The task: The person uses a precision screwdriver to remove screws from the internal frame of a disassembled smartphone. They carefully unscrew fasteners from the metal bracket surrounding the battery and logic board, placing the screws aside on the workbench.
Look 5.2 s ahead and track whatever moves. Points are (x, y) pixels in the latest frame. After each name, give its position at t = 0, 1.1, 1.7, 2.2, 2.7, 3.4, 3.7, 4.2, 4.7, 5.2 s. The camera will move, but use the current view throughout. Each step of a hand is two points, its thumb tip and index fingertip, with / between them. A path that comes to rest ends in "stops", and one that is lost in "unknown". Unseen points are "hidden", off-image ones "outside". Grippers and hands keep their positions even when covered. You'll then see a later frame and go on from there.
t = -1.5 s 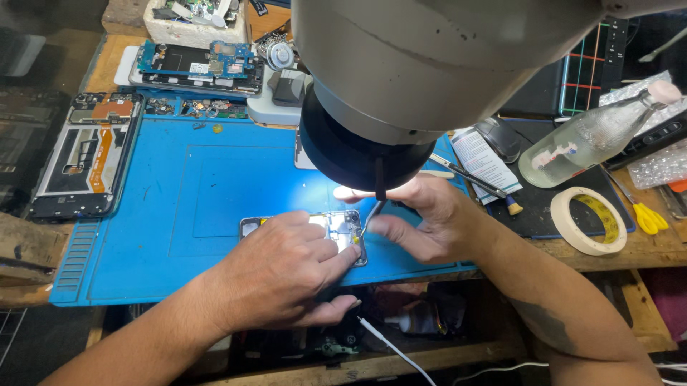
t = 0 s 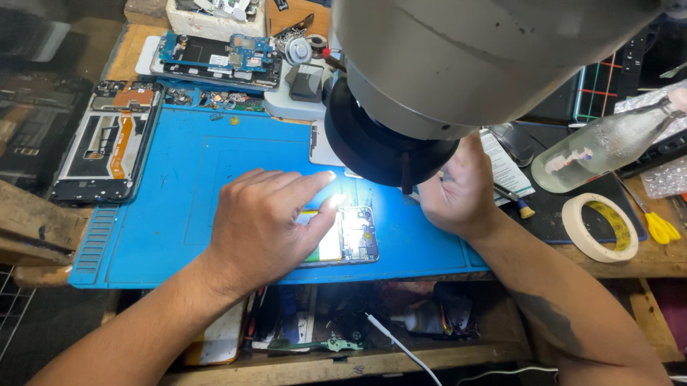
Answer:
black precision screwdriver with yellow cap: hidden (406, 196) (412, 185) (400, 190) (389, 192) (382, 191) (383, 195) hidden hidden hidden
left hand: (333, 207)/(328, 184) (345, 217)/(327, 217) (361, 258)/(336, 216) (357, 268)/(335, 228) (356, 267)/(339, 225) (349, 271)/(342, 213) (379, 315)/(369, 256) outside/(369, 370) (326, 187)/(328, 168) (332, 200)/(329, 173)
right hand: (412, 159)/(421, 135) (396, 212)/(414, 179) (410, 190)/(423, 154) (402, 186)/(407, 176) (383, 198)/(392, 173) (390, 189)/(390, 176) (388, 194)/(382, 179) (410, 163)/(414, 129) (398, 157)/(398, 143) (403, 154)/(412, 120)

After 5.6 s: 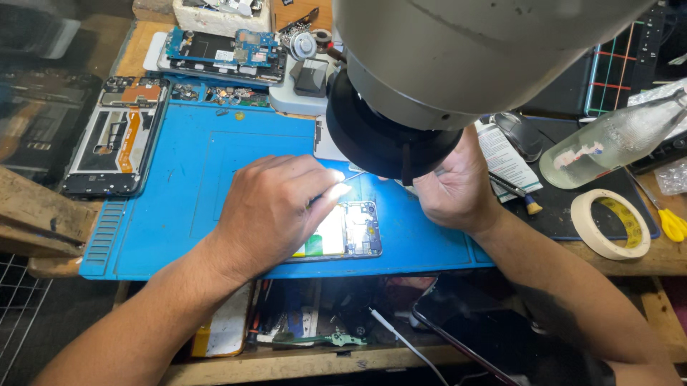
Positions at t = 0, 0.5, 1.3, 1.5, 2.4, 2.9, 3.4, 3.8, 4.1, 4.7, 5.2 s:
black precision screwdriver with yellow cap: (365, 173) (463, 134) (467, 119) (458, 123) (405, 197) (400, 200) (403, 198) (416, 197) (415, 202) (400, 209) (392, 192)
left hand: (341, 197)/(332, 186) (345, 203)/(339, 198) (595, 376)/(623, 366) (435, 287)/(449, 260) (355, 204)/(343, 200) (355, 207)/(341, 206) (360, 217)/(348, 209) (346, 264)/(342, 205) (342, 255)/(335, 190) (342, 258)/(335, 196) (339, 258)/(335, 196)
right hand: (403, 157)/(406, 122) (417, 152)/(438, 103) (436, 133)/(462, 88) (436, 136)/(459, 92) (405, 200)/(426, 189) (396, 202)/(414, 188) (399, 202)/(412, 176) (413, 203)/(417, 176) (415, 207)/(415, 182) (393, 216)/(399, 192) (392, 212)/(389, 177)

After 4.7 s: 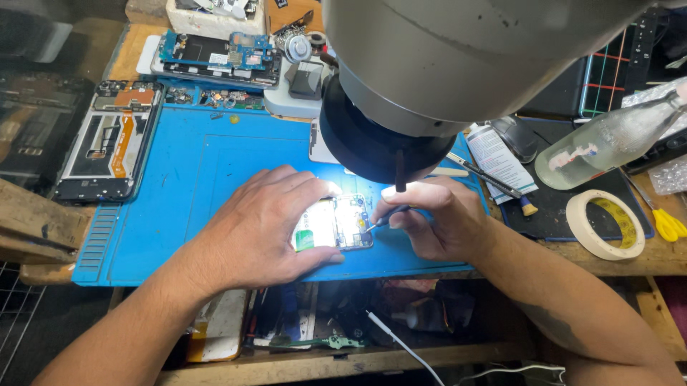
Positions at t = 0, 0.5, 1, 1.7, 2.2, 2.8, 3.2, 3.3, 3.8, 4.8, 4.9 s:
black precision screwdriver with yellow cap: (395, 211) (387, 194) (387, 196) hidden hidden hidden (386, 182) (386, 183) (388, 197) (379, 216) (379, 216)
left hand: (337, 260)/(329, 198) (334, 261)/(330, 199) (334, 259)/(328, 198) (341, 265)/(334, 210) (341, 266)/(336, 210) (328, 205)/(316, 174) (329, 195)/(317, 195) (328, 196)/(319, 196) (331, 207)/(320, 207) (331, 210)/(315, 211) (331, 211)/(316, 212)
right hand: (388, 218)/(393, 194) (387, 215)/(384, 179) (387, 216)/(386, 179) (400, 131)/(415, 105) (380, 157)/(388, 135) (394, 160)/(402, 144) (391, 186)/(422, 173) (393, 188)/(421, 179) (390, 209)/(407, 196) (387, 216)/(386, 220) (386, 216)/(387, 220)

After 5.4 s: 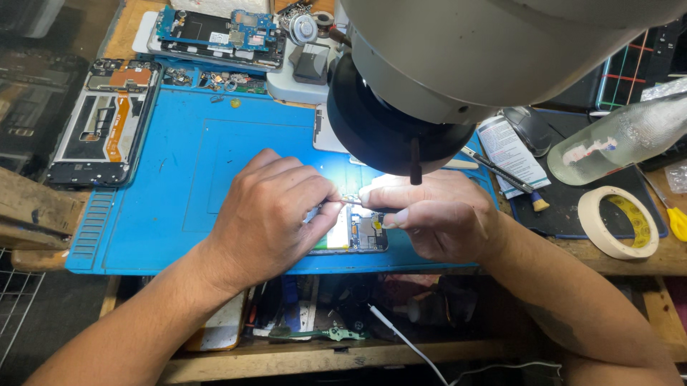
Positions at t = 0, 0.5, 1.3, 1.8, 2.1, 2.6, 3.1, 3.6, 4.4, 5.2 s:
black precision screwdriver with yellow cap: (389, 212) (390, 212) (396, 213) (411, 210) (452, 225) (426, 229) (421, 233) (418, 228) (426, 226) (420, 228)
left hand: (338, 206)/(321, 207) (339, 208)/(323, 207) (343, 210)/(325, 207) (357, 248)/(344, 201) (349, 268)/(370, 215) (346, 262)/(377, 241) (344, 263)/(378, 240) (344, 263)/(375, 240) (344, 261)/(350, 200) (345, 261)/(348, 203)
right hand: (392, 213)/(397, 216) (386, 215)/(396, 213) (386, 224)/(405, 206) (405, 220)/(412, 195) (452, 234)/(469, 185) (421, 241)/(433, 203) (415, 247)/(428, 209) (418, 243)/(427, 206) (412, 247)/(427, 202) (414, 252)/(426, 212)

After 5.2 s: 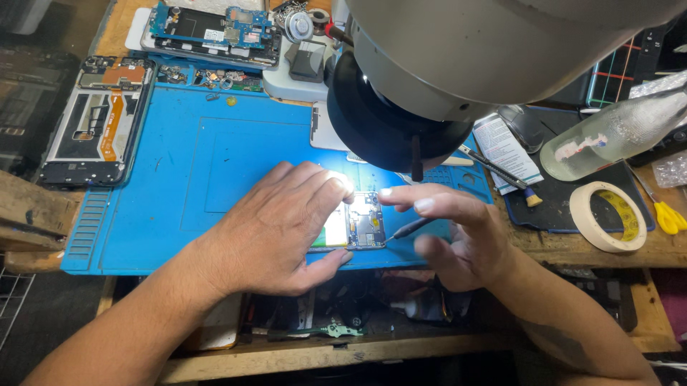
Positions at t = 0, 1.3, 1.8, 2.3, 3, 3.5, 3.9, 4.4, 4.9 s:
black precision screwdriver with yellow cap: (419, 224) (442, 161) hidden hidden (398, 174) (399, 184) (400, 192) (406, 177) (406, 193)
left hand: (343, 258)/(346, 201) (344, 259)/(354, 223) (330, 199)/(324, 186) (330, 196)/(328, 182) (338, 190)/(331, 165) (331, 185)/(325, 184) (338, 189)/(331, 173) (351, 202)/(347, 180) (350, 252)/(362, 204)
right hand: (413, 249)/(425, 208) (435, 173)/(429, 135) (402, 137)/(405, 102) (400, 144)/(403, 124) (386, 171)/(377, 148) (364, 199)/(356, 193) (349, 195)/(354, 178) (357, 189)/(356, 156) (397, 178)/(385, 155)

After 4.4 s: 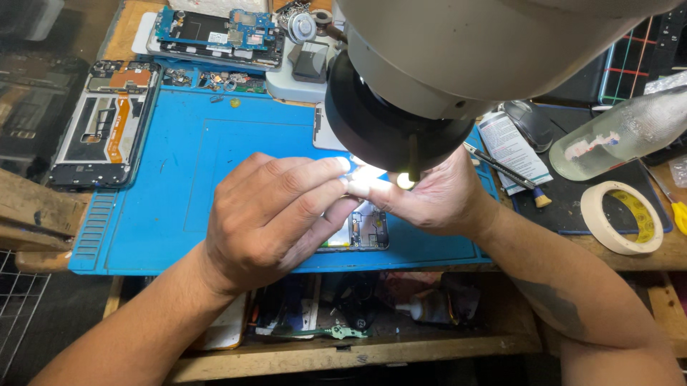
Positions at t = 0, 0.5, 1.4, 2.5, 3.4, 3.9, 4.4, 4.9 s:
black precision screwdriver with yellow cap: (408, 178) (408, 195) (409, 221) (408, 226) (389, 221) (385, 219) (397, 216) hidden
left hand: (353, 204)/(347, 182) (353, 254)/(364, 206) (360, 254)/(358, 196) (344, 265)/(340, 233) (344, 265)/(354, 239) (345, 261)/(355, 240) (341, 260)/(351, 240) (336, 264)/(355, 248)
right hand: (359, 191)/(357, 158) (399, 179)/(387, 156) (382, 238)/(371, 234) (383, 243)/(370, 240) (370, 246)/(374, 229) (366, 246)/(370, 229) (382, 229)/(376, 221) (399, 176)/(385, 173)

